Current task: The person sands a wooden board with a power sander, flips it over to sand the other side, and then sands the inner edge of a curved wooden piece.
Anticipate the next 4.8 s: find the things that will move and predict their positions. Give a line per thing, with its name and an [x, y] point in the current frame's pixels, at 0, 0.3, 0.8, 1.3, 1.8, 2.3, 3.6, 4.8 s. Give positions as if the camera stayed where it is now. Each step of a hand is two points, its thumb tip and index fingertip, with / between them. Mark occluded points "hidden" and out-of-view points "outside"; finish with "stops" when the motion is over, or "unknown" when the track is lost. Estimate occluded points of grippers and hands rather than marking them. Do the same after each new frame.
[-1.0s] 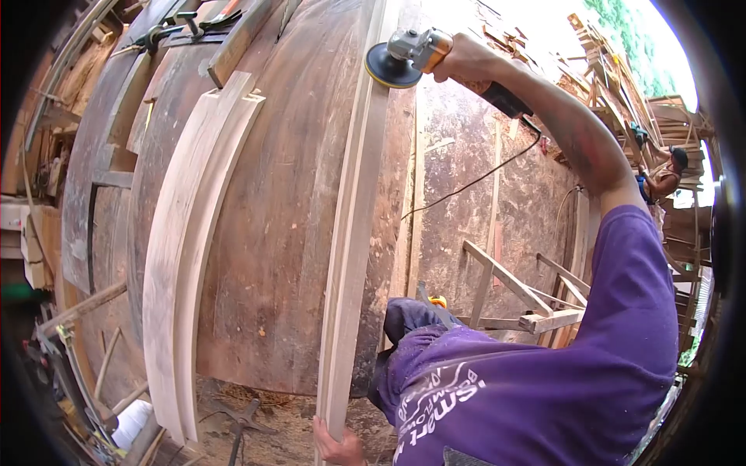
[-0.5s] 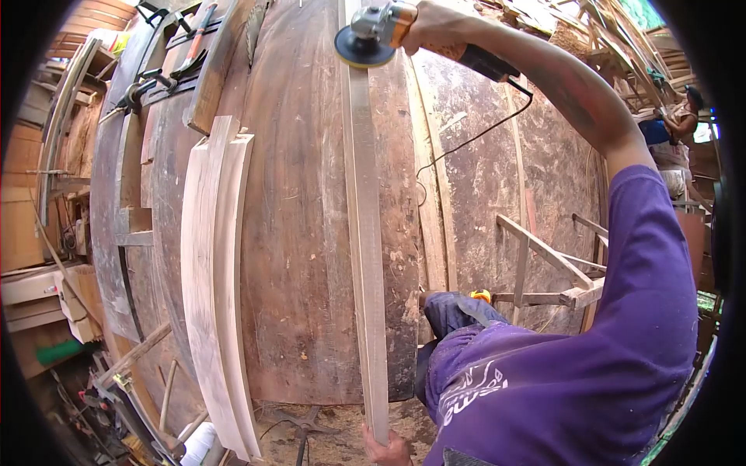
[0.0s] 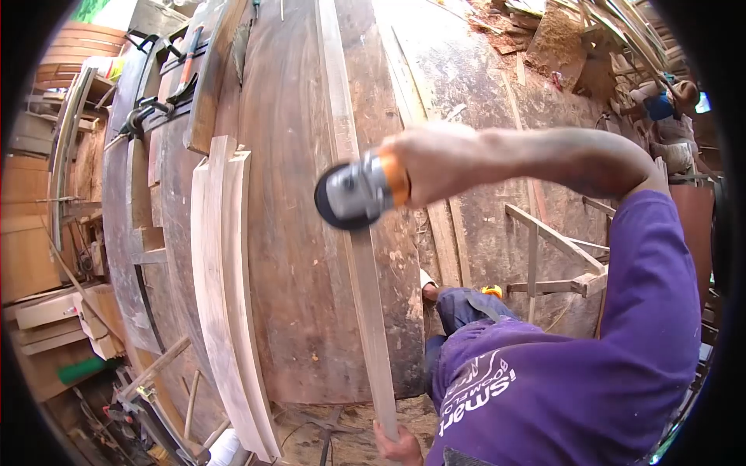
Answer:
orange power disc sander: [389, 177] [381, 65] [365, 27] [385, 199] [388, 172] outside outside outside
left hand: [402, 422]/[370, 423] [399, 423]/[371, 423] [397, 425]/[374, 422] [396, 425]/[373, 422] [398, 424]/[372, 424] [389, 357]/[359, 366] [303, 56]/[277, 82] [324, 72]/[317, 79]
right hand: [413, 190]/[398, 180] [397, 93]/[388, 83] [383, 48]/[385, 42] [414, 222]/[400, 207] [418, 194]/[405, 178] outside outside outside

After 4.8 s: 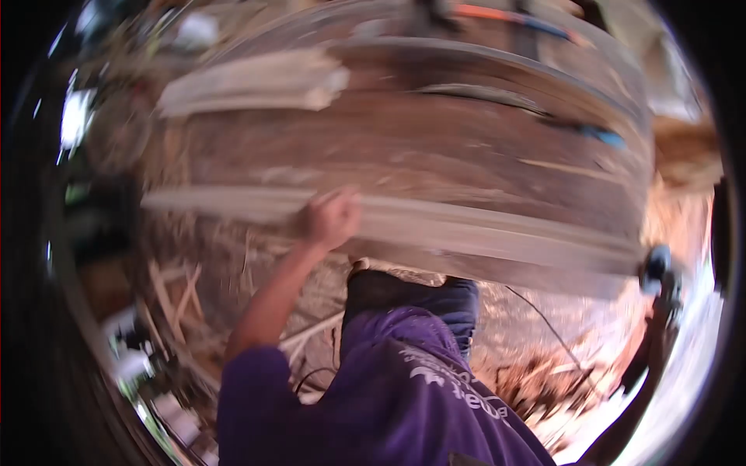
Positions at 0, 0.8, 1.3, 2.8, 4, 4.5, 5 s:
orange power disc sander: [666, 296] [269, 218] [202, 207] [135, 218] [145, 258] [126, 181] [205, 151]
left hand: [353, 205]/[353, 195] [228, 310]/[224, 304] [205, 285]/[204, 280] [167, 202]/[166, 189] [140, 262]/[150, 258] [123, 200]/[127, 192] [193, 164]/[197, 157]
right hand: [656, 315]/[654, 311] [275, 242]/[276, 223] [208, 226]/[211, 213] [135, 221]/[138, 212] [137, 258]/[145, 251] [124, 199]/[129, 195] [148, 190]/[148, 189]

